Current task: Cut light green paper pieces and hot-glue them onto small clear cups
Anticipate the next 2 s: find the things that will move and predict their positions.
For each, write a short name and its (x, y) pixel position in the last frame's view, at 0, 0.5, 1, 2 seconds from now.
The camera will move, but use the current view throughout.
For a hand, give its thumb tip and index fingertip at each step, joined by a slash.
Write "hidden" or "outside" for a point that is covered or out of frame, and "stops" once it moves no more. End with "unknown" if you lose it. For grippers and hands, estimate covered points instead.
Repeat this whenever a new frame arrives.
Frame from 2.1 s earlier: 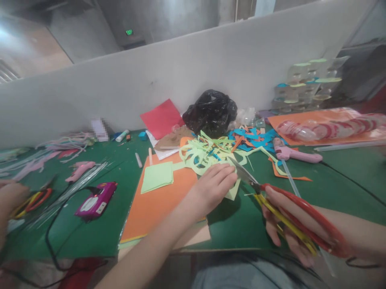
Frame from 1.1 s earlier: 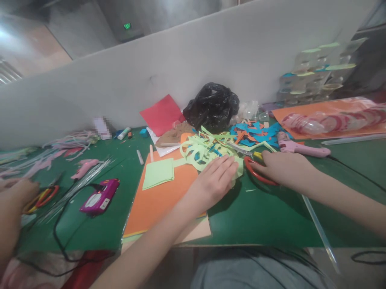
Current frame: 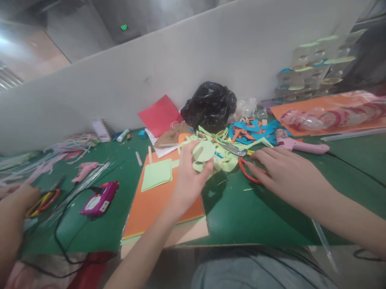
small clear cup with light green paper top: (203, 155) (190, 149) (198, 153) (198, 163)
left hand: (212, 160)/(202, 143) (198, 152)/(186, 138) (206, 160)/(196, 141) (197, 174)/(180, 140)

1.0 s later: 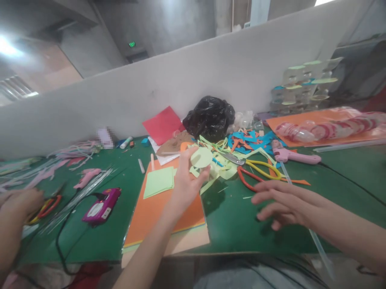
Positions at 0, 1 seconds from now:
small clear cup with light green paper top: (201, 161) (201, 170)
left hand: (208, 168)/(199, 150) (201, 180)/(186, 150)

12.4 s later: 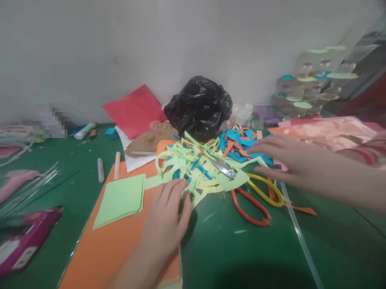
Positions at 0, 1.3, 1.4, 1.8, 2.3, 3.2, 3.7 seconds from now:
left hand: (186, 195)/(189, 186) (185, 192)/(188, 185) (185, 193)/(189, 185) (188, 194)/(191, 188) (192, 197)/(195, 194) stops
right hand: (256, 168)/(251, 157) (261, 159)/(251, 154) (271, 150)/(265, 141) (277, 150)/(274, 144) (261, 163)/(271, 169) (263, 166)/(261, 165) unknown

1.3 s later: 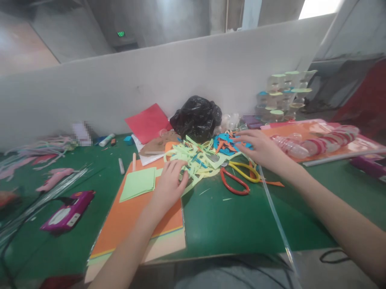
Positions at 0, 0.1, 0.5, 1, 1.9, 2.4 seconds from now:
left hand: (186, 172)/(188, 167) (186, 172)/(189, 167) (188, 173)/(191, 171) (192, 177)/(194, 176) stops
right hand: (237, 146)/(233, 145) (247, 141)/(244, 137) (255, 143)/(254, 140) (242, 152)/(250, 156) (242, 153)/(243, 155) unknown

